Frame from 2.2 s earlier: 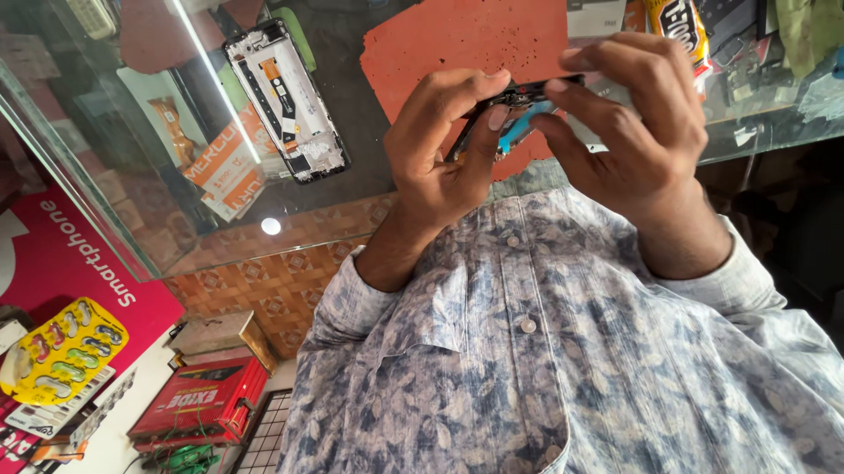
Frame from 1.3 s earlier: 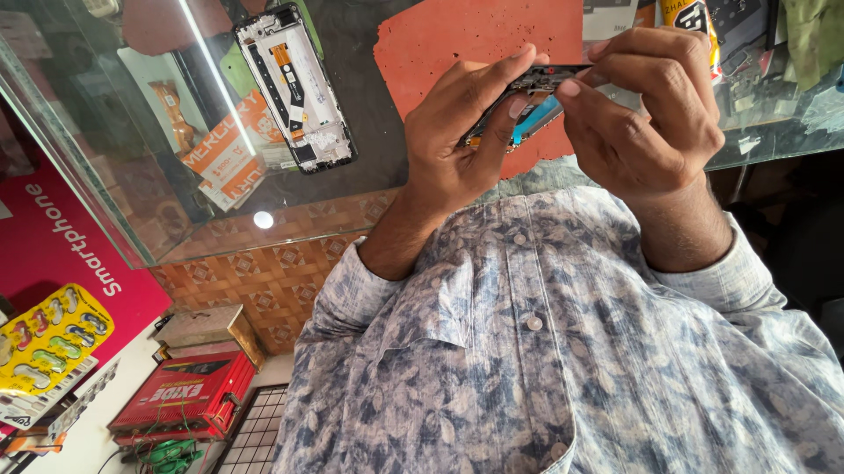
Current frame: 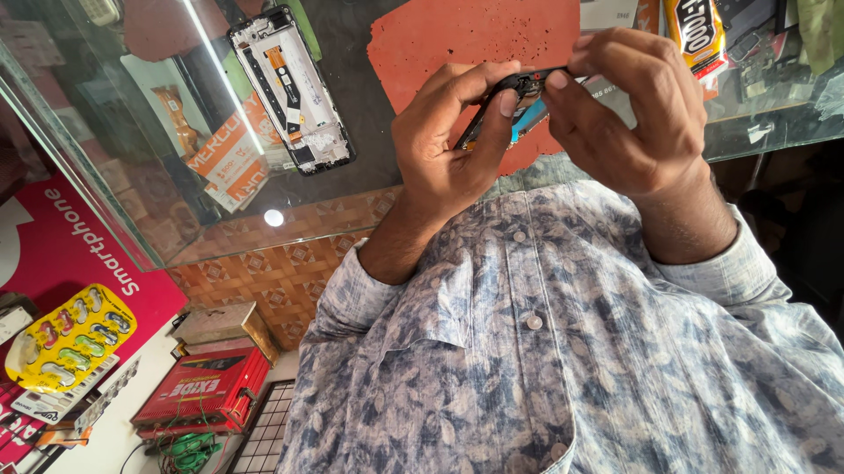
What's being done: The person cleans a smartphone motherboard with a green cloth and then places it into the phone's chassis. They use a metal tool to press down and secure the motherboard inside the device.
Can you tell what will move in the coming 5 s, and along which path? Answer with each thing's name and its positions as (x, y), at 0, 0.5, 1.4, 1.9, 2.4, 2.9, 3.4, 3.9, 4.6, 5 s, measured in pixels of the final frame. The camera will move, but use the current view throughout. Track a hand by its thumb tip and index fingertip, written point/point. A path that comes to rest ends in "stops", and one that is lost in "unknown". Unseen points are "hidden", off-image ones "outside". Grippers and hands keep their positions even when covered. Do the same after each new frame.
open phone chassis with blue strip: (520, 112) (518, 113) (520, 116) (520, 134) (524, 142) (529, 147) (545, 146) (532, 143) stops
small green circuit board: (531, 87) (527, 88) (526, 96) (527, 74) (532, 88) (540, 101) (562, 102) (541, 79) (546, 74) (550, 76)
left hand: (508, 95)/(509, 64) (501, 94)/(505, 68) (499, 107)/(501, 76) (487, 94)/(493, 51) (503, 95)/(507, 65) (506, 113)/(512, 75) (527, 131)/(529, 86) (509, 111)/(504, 51) (506, 101)/(506, 50) (511, 100)/(512, 55)
right hand: (551, 71)/(561, 76) (542, 85)/(557, 77) (539, 93)/(564, 68) (548, 80)/(556, 57) (546, 91)/(563, 82) (563, 100)/(572, 82) (550, 121)/(571, 69) (561, 81)/(568, 62) (572, 67)/(574, 54) (574, 67)/(579, 53)

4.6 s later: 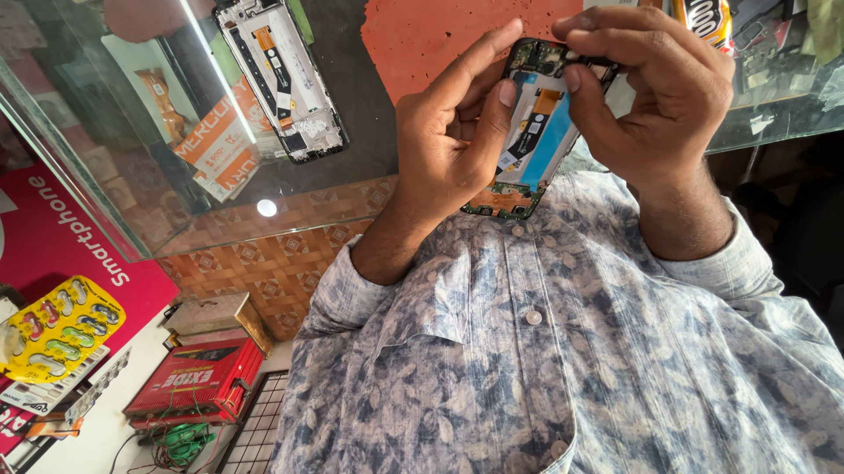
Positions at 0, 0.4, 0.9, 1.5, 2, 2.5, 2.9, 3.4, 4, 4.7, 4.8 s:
open phone chassis with blue strip: (533, 129) (537, 130) (534, 133) (537, 140) (538, 163) (542, 166) (570, 173) (569, 178) (567, 167) (552, 159) (552, 160)
small green circuit board: (547, 59) (552, 61) (555, 66) (548, 100) (550, 143) (546, 167) (582, 178) (563, 191) (558, 187) (547, 192) (549, 192)
left hand: (505, 88)/(507, 33) (511, 87)/(513, 38) (516, 84)/(516, 44) (516, 110)/(507, 64) (515, 130)/(534, 97) (524, 156)/(532, 134) (546, 190)/(543, 156) (551, 201)/(544, 152) (532, 186)/(534, 149) (519, 162)/(527, 127) (521, 162)/(530, 127)
right hand: (575, 52)/(578, 39) (577, 53)/(582, 38) (574, 64)/(583, 50) (550, 100)/(581, 102) (548, 137)/(584, 143) (545, 172)/(579, 164) (572, 192)/(579, 130) (566, 172)/(575, 145) (568, 178)/(570, 141) (560, 183)/(565, 171) (561, 178)/(570, 171)

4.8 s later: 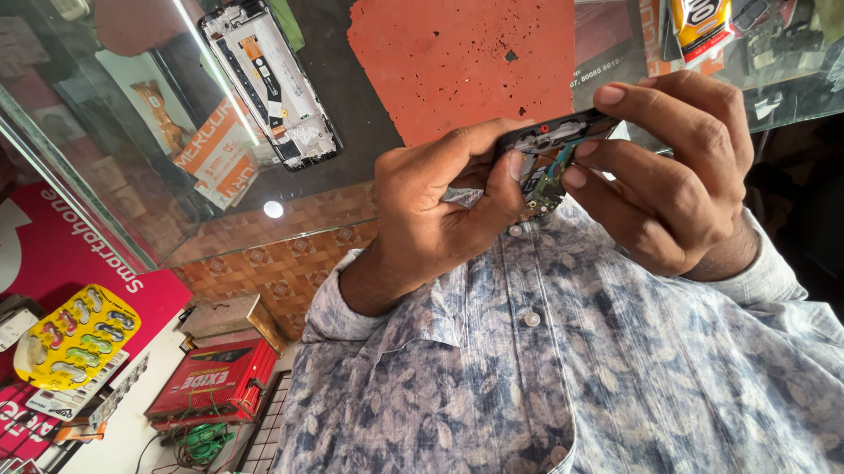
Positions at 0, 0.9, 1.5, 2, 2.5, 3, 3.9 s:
open phone chassis with blue strip: (547, 155) (534, 135) (538, 135) (537, 136) (544, 135) (537, 132) (549, 147)
small green circuit board: (546, 188) (551, 78) (547, 71) (554, 71) (554, 81) (546, 75) (560, 99)
left hand: (516, 159)/(524, 122) (521, 85)/(519, 81) (530, 87)/(525, 83) (517, 87)/(518, 81) (540, 114)/(523, 77) (510, 82)/(498, 34) (543, 110)/(533, 68)
right hand: (558, 173)/(566, 167) (559, 88)/(587, 71) (539, 77)/(565, 78) (569, 72)/(580, 54) (579, 70)/(597, 60) (588, 136)/(591, 130) (569, 97)/(588, 62)

